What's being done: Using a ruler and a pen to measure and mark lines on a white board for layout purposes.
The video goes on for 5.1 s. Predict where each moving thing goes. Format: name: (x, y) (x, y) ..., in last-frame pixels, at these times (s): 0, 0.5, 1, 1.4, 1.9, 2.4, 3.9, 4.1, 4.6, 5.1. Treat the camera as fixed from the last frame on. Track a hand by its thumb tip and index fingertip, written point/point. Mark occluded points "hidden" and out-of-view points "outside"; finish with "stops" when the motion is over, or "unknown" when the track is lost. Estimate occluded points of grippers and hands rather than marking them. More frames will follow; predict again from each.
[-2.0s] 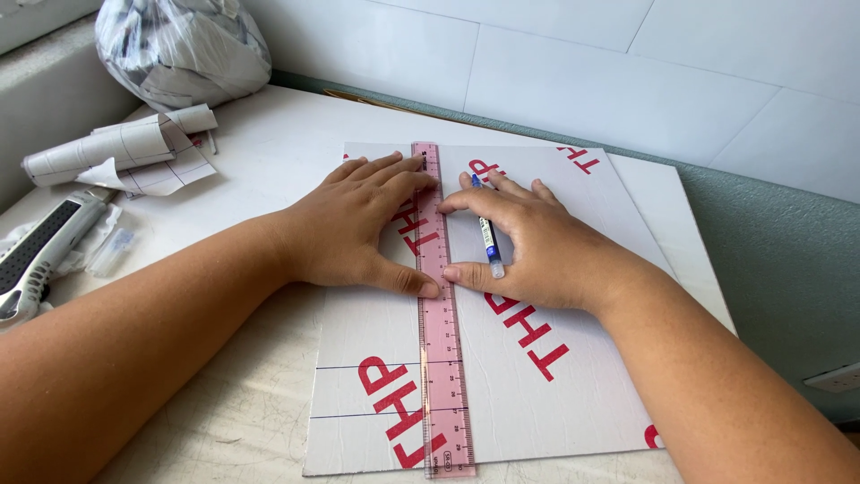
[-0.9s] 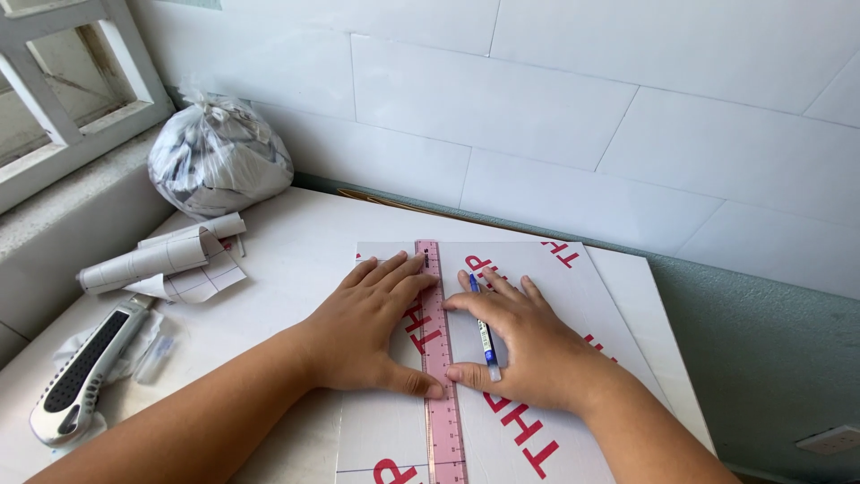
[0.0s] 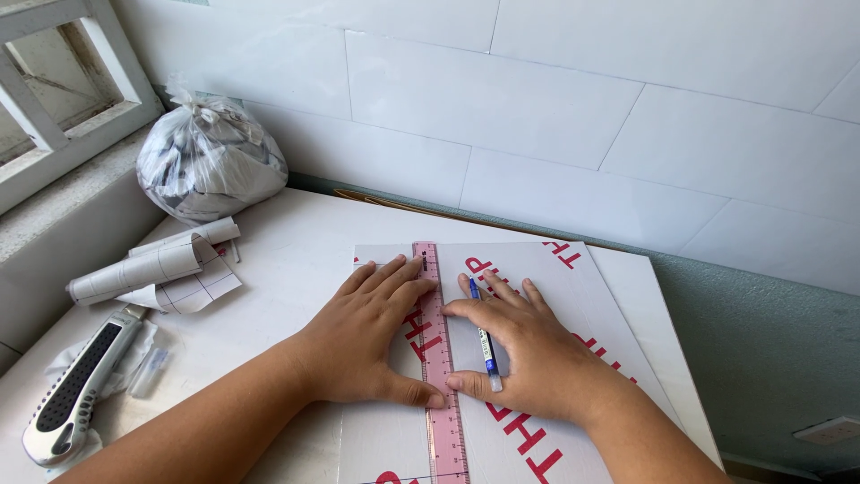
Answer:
left hand: (438, 408)/(434, 280) (436, 407)/(434, 281) (437, 401)/(435, 285) (438, 414)/(435, 289) (439, 417)/(436, 289) (438, 416)/(435, 289) (451, 425)/(433, 292) (450, 424)/(434, 292) (451, 423)/(432, 289) (440, 418)/(435, 287)

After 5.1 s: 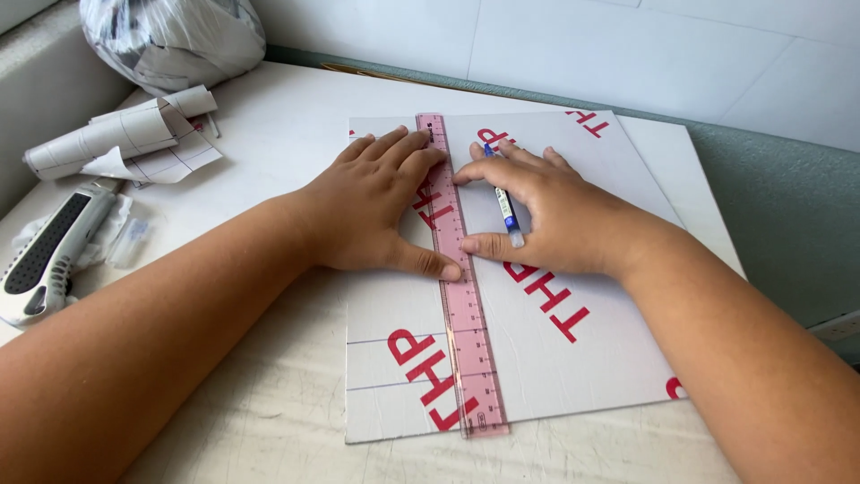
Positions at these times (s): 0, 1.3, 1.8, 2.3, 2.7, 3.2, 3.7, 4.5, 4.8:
left hand: (456, 279)/(445, 151) (452, 281)/(437, 155) (452, 282)/(438, 156) (453, 282)/(439, 156) (452, 282)/(438, 156) (453, 282)/(438, 155) (452, 285)/(438, 155) (453, 296)/(433, 149) (456, 297)/(433, 146)
right hand: (464, 250)/(453, 184) (459, 266)/(447, 183) (458, 266)/(446, 182) (458, 266)/(446, 182) (458, 265)/(445, 183) (458, 265)/(444, 184) (457, 267)/(446, 181) (455, 239)/(450, 174) (457, 241)/(456, 161)

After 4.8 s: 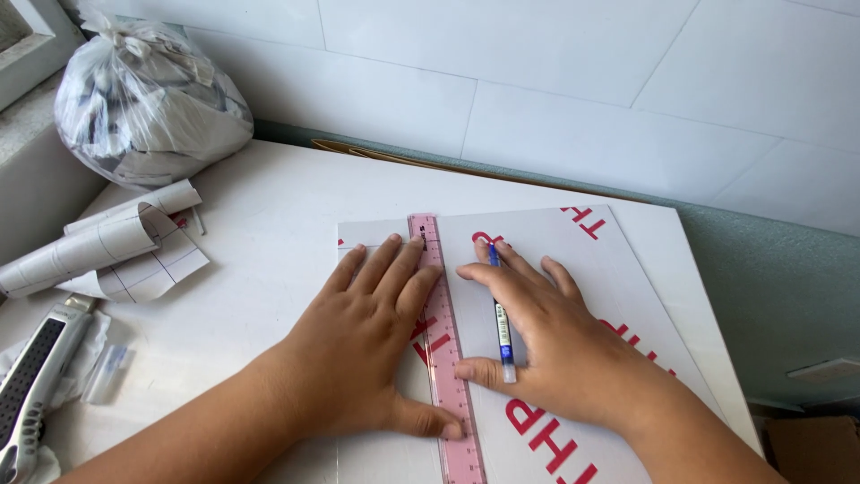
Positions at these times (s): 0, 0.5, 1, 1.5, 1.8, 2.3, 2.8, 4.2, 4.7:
pink ruler: (449, 382) (448, 365) (447, 365) (447, 370) (447, 383) (450, 398) (449, 397) (452, 398) (473, 410)
blue pen: (501, 316) (508, 319) (507, 321) (503, 318) (502, 318) (499, 320) (499, 327) (521, 327) (525, 331)
white board with red THP lettering: (519, 376) (519, 376) (519, 376) (519, 376) (519, 376) (519, 376) (519, 376) (513, 376) (532, 363)
left hand: (454, 436)/(432, 264) (457, 425)/(432, 263) (457, 428)/(434, 264) (454, 436)/(433, 264) (456, 435)/(433, 266) (455, 429)/(437, 269) (455, 428)/(438, 267) (457, 428)/(438, 265) (459, 387)/(396, 317)
right hand: (456, 371)/(457, 276) (463, 374)/(460, 284) (464, 375)/(460, 287) (460, 372)/(456, 286) (459, 371)/(453, 287) (461, 372)/(456, 295) (459, 380)/(462, 297) (457, 369)/(530, 316) (471, 391)/(505, 305)

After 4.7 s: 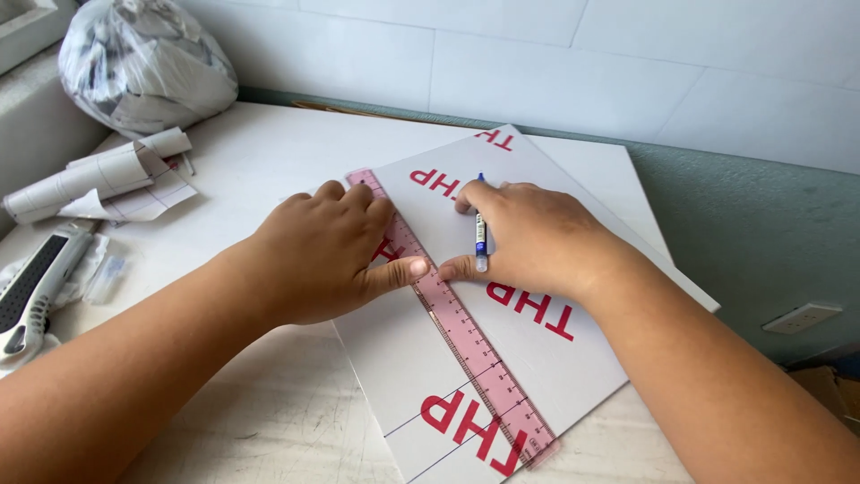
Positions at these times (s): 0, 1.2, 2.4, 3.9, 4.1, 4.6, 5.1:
pink ruler: (441, 301) (450, 323) (467, 302) stops
blue pen: (481, 226) (467, 238) (500, 236) stops
white board with red THP lettering: (494, 266) (460, 276) (459, 257) (448, 259) stops
left hand: (425, 274)/(371, 233) (444, 333)/(346, 273) (418, 345)/(411, 306) (508, 401)/(428, 309) (507, 407)/(425, 308) stops
right hand: (435, 274)/(466, 212) (444, 322)/(431, 232) (481, 272)/(468, 247) (467, 300)/(459, 255) (466, 301)/(463, 254) stops

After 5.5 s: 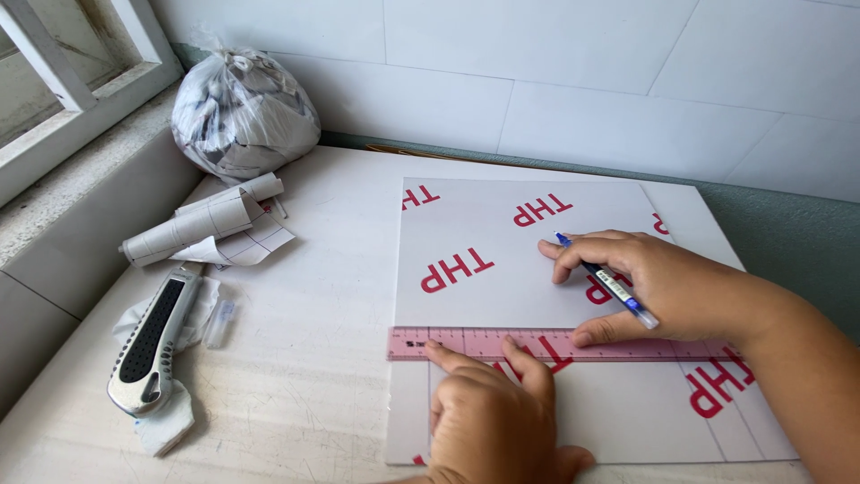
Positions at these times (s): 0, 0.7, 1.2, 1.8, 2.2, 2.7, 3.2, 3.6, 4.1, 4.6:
pink ruler: (564, 346) (564, 341) (562, 343) (563, 342) (563, 343) (560, 342) (544, 337) (548, 340) stops
blue pen: (607, 281) (608, 282) (606, 282) (606, 282) (606, 282) (605, 282) (593, 286) (588, 288) (604, 276) (607, 291)
left hand: (588, 453)/(506, 348) (573, 446)/(501, 338) (576, 447)/(502, 336) (577, 447)/(501, 337) (578, 446)/(502, 337) (577, 447)/(502, 336) (524, 438)/(475, 357) (504, 436)/(462, 353) (498, 436)/(458, 352) (476, 415)/(466, 311)
right hand: (572, 347)/(561, 293) (571, 341)/(558, 292) (570, 340)/(556, 293) (571, 342)/(555, 293) (572, 342)/(556, 292) (570, 342)/(556, 293) (554, 342)/(564, 292) (548, 343)/(570, 295) (576, 345)/(577, 286) (565, 351)/(589, 300)

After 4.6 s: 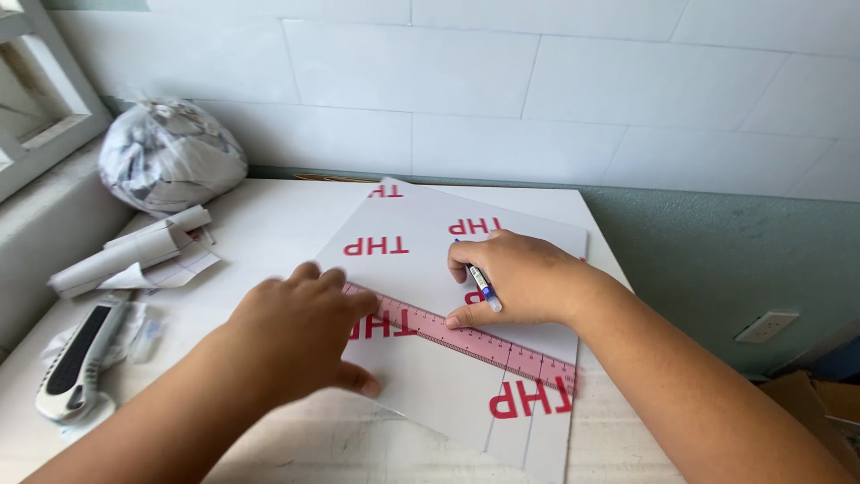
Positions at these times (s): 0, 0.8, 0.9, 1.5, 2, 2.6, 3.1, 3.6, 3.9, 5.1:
pink ruler: (437, 328) (415, 320) (417, 319) (446, 288) (435, 296) (459, 355) (477, 369) (479, 379) (477, 375) (477, 372)
blue pen: (478, 278) (463, 302) (464, 299) (463, 290) (457, 292) (478, 360) (489, 363) (490, 371) (494, 371) (497, 369)
white board with red THP lettering: (446, 292) (472, 309) (473, 309) (469, 299) (465, 294) (471, 323) stops
left hand: (377, 395)/(370, 309) (379, 305)/(383, 292) (385, 309)/(389, 289) (363, 302)/(367, 265) (372, 363)/(351, 246) (364, 457)/(349, 316) (338, 456)/(354, 335) (316, 442)/(313, 398) (315, 436)/(318, 404) (317, 432)/(312, 401)
right hand: (447, 331)/(469, 288) (421, 312)/(480, 303) (424, 307)/(478, 298) (468, 309)/(444, 293) (429, 305)/(433, 293) (441, 383)/(436, 347) (447, 401)/(446, 356) (450, 409)/(448, 369) (458, 407)/(452, 372) (461, 406)/(455, 368)

